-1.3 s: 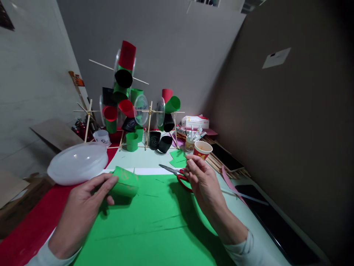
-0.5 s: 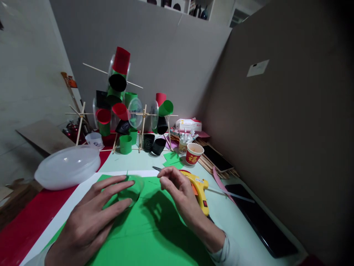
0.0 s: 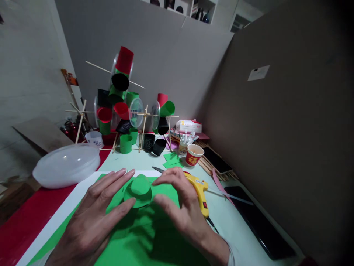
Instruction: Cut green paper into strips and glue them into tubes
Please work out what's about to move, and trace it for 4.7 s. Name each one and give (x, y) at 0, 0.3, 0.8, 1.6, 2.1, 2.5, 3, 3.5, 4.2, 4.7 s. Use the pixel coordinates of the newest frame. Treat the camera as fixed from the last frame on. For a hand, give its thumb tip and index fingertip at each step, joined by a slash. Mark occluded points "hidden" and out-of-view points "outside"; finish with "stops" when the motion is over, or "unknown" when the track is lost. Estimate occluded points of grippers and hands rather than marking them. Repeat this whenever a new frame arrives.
green paper tube: (138, 191) (141, 193) (145, 185) (143, 207) (146, 214) (151, 211) (145, 211) (152, 203) (145, 182) (144, 183)
left hand: (112, 213)/(137, 201) (121, 206)/(141, 200) (130, 192)/(130, 187) (131, 201)/(134, 189) (135, 204)/(142, 197) (139, 204)/(138, 204) (145, 206)/(146, 199) (151, 187)/(145, 193) (138, 171)/(131, 173) (139, 173)/(136, 172)
right hand: (153, 192)/(151, 187) (148, 207)/(139, 206) (153, 185)/(152, 184) (153, 189)/(146, 188) (152, 190)/(143, 189) (155, 190)/(144, 194) (152, 195)/(143, 195) (156, 181)/(154, 177) (176, 169)/(173, 167) (155, 182)/(156, 177)

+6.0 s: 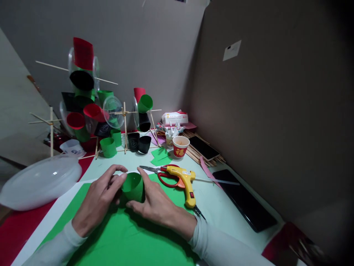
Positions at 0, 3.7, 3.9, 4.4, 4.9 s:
green paper tube: (132, 189) hidden hidden hidden (71, 187)
red-handled scissors: (159, 171) (159, 171) (159, 170) (162, 157) (139, 208)
right hand: (125, 208)/(137, 168) (183, 180)/(178, 182) (170, 183)/(168, 186) (168, 163)/(169, 167) (152, 220)/(153, 222)

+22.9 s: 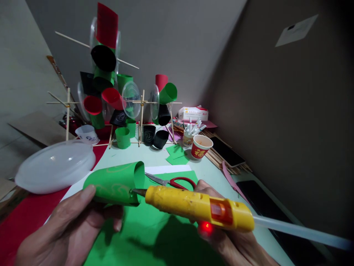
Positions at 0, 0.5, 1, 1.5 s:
yellow hot glue gun: hidden hidden (196, 198) (195, 168)

